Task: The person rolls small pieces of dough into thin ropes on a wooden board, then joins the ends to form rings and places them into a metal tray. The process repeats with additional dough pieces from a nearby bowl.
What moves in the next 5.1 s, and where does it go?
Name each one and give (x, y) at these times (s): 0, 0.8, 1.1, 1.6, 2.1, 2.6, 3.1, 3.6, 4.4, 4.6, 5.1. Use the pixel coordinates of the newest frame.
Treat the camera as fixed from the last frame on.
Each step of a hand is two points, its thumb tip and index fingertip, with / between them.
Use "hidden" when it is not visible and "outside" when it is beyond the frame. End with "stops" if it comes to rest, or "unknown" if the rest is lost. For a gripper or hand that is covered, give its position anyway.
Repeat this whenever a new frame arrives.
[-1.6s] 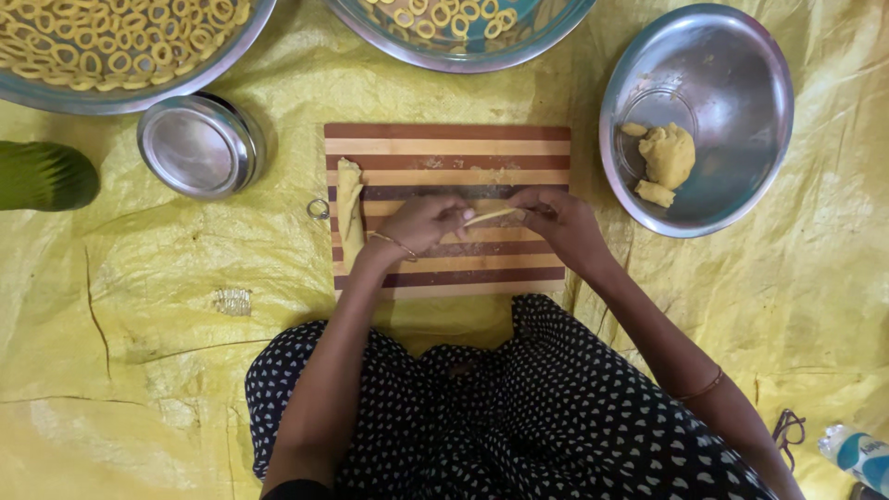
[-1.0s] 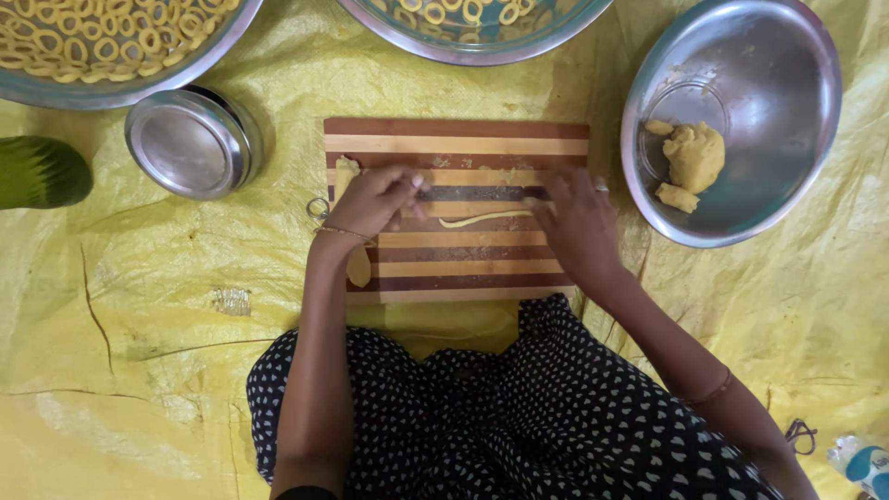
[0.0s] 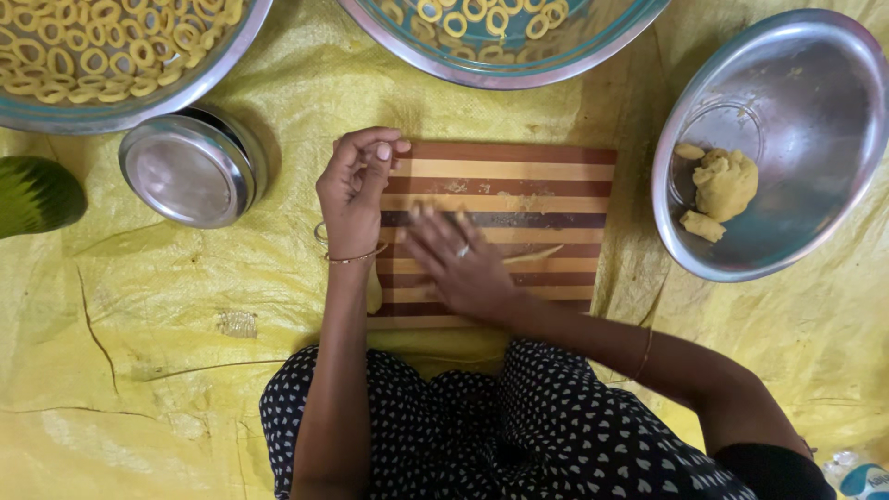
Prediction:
thin dough rope: (511, 258) (490, 252) (487, 263) (481, 233) (504, 217) (526, 198) (511, 211) (513, 212) (479, 268) (454, 291) (459, 290)
left hand: (387, 148)/(393, 135) (392, 149)/(398, 136) (396, 151)/(404, 140) (405, 154)/(411, 139) (494, 201)/(501, 194) (492, 208)/(500, 207) (500, 206)/(509, 193) (502, 211)/(508, 197) (474, 177)/(480, 171) (467, 175)/(473, 167) (467, 171)/(472, 166)
right hand: (413, 290)/(401, 231) (470, 212)/(487, 150) (472, 228)/(492, 173) (489, 225)/(490, 195) (523, 223)/(514, 210) (555, 202)/(550, 191) (523, 234)/(522, 206) (525, 223)/(531, 203) (473, 267)/(459, 253) (470, 294)/(445, 263) (480, 296)/(459, 276)

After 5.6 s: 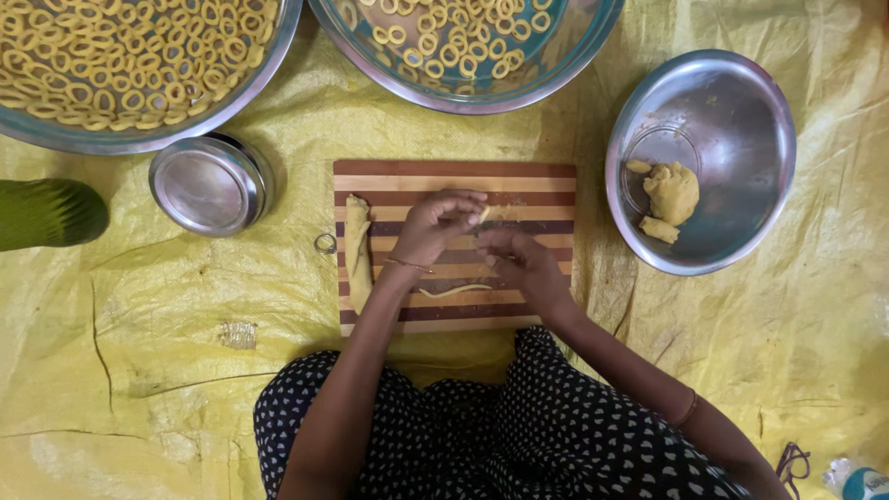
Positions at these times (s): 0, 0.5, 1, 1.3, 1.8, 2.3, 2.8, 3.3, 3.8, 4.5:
thin dough rope: (456, 290) (456, 290) (456, 290) (456, 290) (453, 290) (500, 265) (499, 263) (503, 266) (507, 268) (517, 240)
small dough ring: (481, 215) (489, 248) hidden hidden hidden hidden hidden hidden hidden hidden
left hand: (479, 217)/(484, 210) (495, 254)/(484, 241) (389, 161)/(393, 158) (387, 160)/(393, 159) (405, 162)/(411, 162) (408, 163)/(416, 165) (408, 164)/(414, 165) (401, 162)/(409, 161) (423, 161)/(429, 161) (504, 229)/(510, 232)
right hand: (489, 261)/(482, 239) (490, 259)/(478, 233) (460, 171)/(446, 142) (478, 198)/(469, 163) (484, 292)/(481, 280) (537, 266)/(534, 247) (494, 265)/(504, 220) (422, 220)/(421, 165) (516, 259)/(526, 217) (536, 243)/(533, 233)

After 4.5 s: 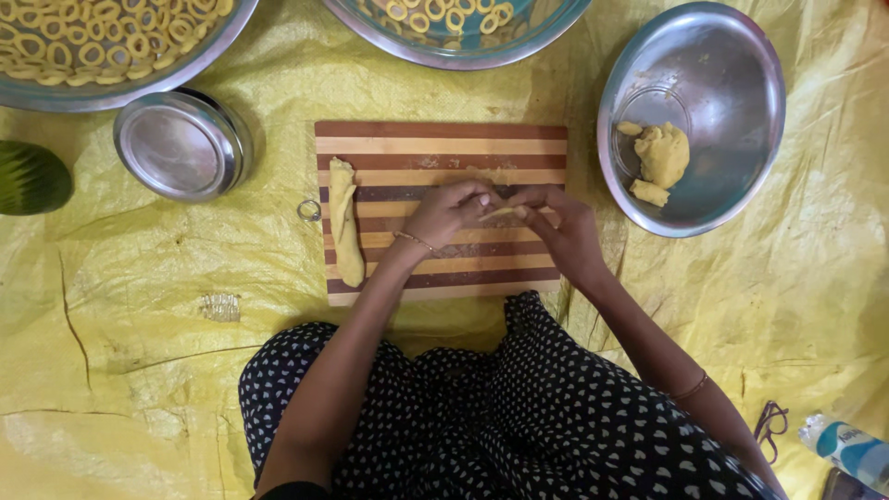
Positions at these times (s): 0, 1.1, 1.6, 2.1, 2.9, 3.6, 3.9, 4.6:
thin dough rope: (503, 211) (497, 198) (497, 197) (473, 245) stops
small dough ring: hidden hidden hidden (458, 153) (445, 164) (485, 199) (486, 206) hidden
left hand: (489, 201)/(495, 204) (488, 205)/(493, 197) (487, 204)/(491, 199) (457, 159)/(460, 156) (435, 140)/(457, 149) (485, 214)/(476, 207) (486, 223)/(468, 211) (421, 135)/(422, 132)
right hand: (522, 213)/(519, 204) (502, 212)/(513, 191) (505, 209)/(513, 189) (482, 250)/(468, 237) (483, 251)/(471, 243) (496, 228)/(491, 192) (495, 234)/(481, 191) (572, 66)/(567, 12)

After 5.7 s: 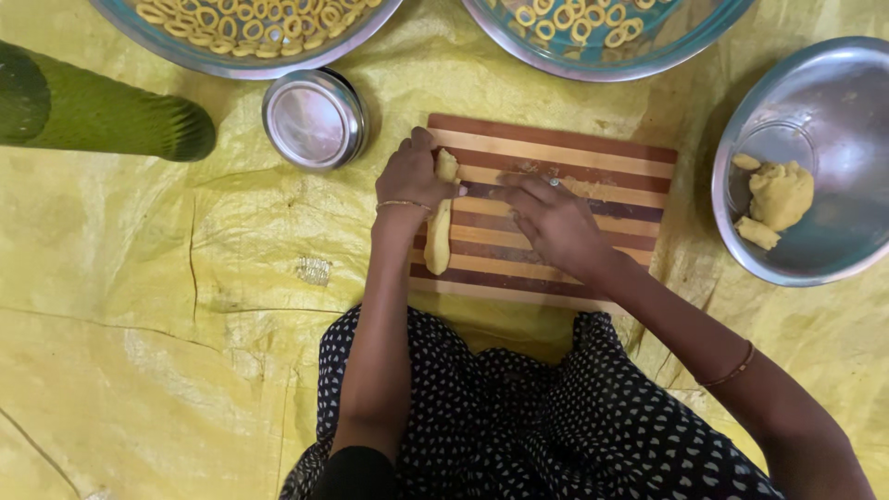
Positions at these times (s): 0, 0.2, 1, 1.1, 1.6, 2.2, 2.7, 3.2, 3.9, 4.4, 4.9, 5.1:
thin dough rope: hidden hidden (568, 244) (563, 249) (551, 242) (538, 233) hidden hidden (534, 277) (544, 194) (521, 240) (509, 255)
thick dough log: (440, 212) (443, 213) (434, 232) stops
left hand: (467, 190)/(431, 144) (450, 154)/(427, 154) (442, 134)/(443, 126) (445, 135)/(443, 129) (463, 133)/(464, 125) (467, 131)/(471, 121) (469, 131)/(472, 122) (472, 132)/(474, 123) (470, 126)/(471, 122) stops
right hand: (517, 217)/(495, 193) (500, 212)/(475, 189) (598, 244)/(579, 229) (594, 269)/(571, 252) (509, 195)/(543, 143) (493, 282)/(530, 230) (498, 255)/(531, 206) (478, 237)/(494, 181) (456, 296)/(475, 235) (518, 141)/(551, 70) (501, 242)/(526, 192) (486, 273)/(512, 216)

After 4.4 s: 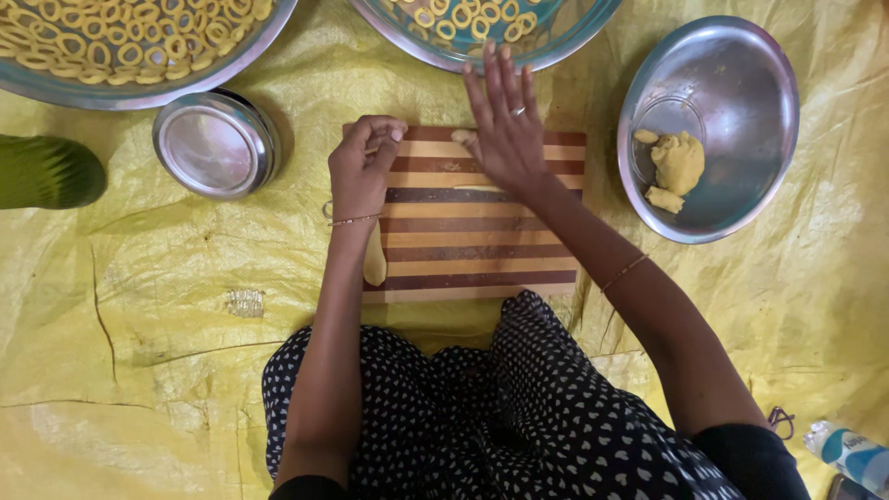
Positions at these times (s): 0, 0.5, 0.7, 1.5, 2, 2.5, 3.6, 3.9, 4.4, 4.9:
striped wooden board: (463, 214) (463, 214) (463, 214) (463, 214) (470, 252) (475, 235) (473, 197) (471, 204) (468, 221) (472, 210)
thin dough rope: (482, 187) (467, 236) (457, 253) (480, 215) (488, 243) (493, 233) (487, 192) (480, 201) (485, 231) (494, 214)
left hand: (397, 133)/(399, 128) (394, 134)/(398, 125) (395, 131)/(398, 125) (402, 130)/(405, 126) (419, 152)/(416, 142) (380, 160)/(352, 157) (371, 145)/(345, 130) (370, 145)/(345, 127) (372, 147)/(355, 133) (374, 144)/(355, 129)
right hand: (449, 138)/(470, 66) (448, 240)/(464, 187) (438, 274)/(455, 214) (447, 165)/(467, 104) (516, 205)/(543, 156) (520, 251)/(552, 204) (441, 143)/(459, 68) (451, 170)/(465, 101) (505, 171)/(533, 118) (527, 191)/(551, 143)

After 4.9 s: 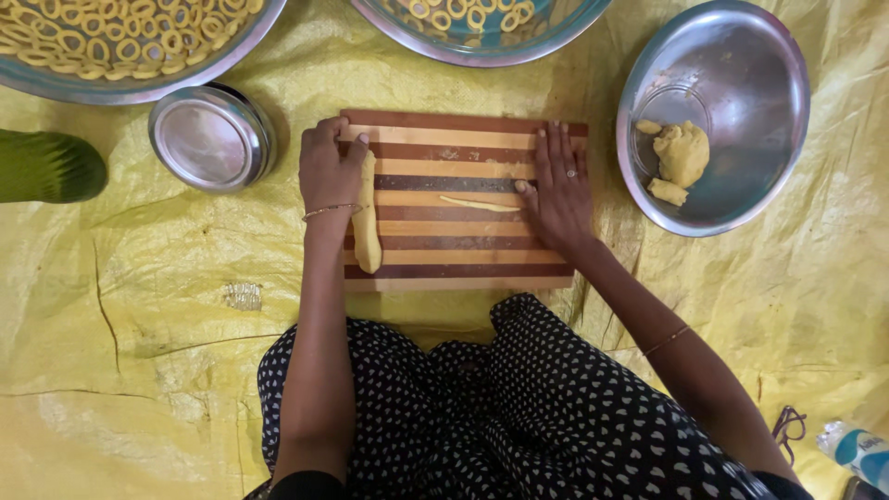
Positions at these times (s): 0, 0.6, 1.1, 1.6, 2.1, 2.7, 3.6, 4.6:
thin dough rope: (486, 206) hidden hidden (469, 210) (461, 221) (456, 221) (448, 221) (483, 252)
right hand: (518, 182)/(543, 133) (414, 183)/(422, 118) (418, 214)/(427, 158) (447, 181)/(460, 116) (451, 184)/(468, 130) (418, 216)/(428, 157) (430, 206)/(443, 146) (429, 261)/(427, 205)

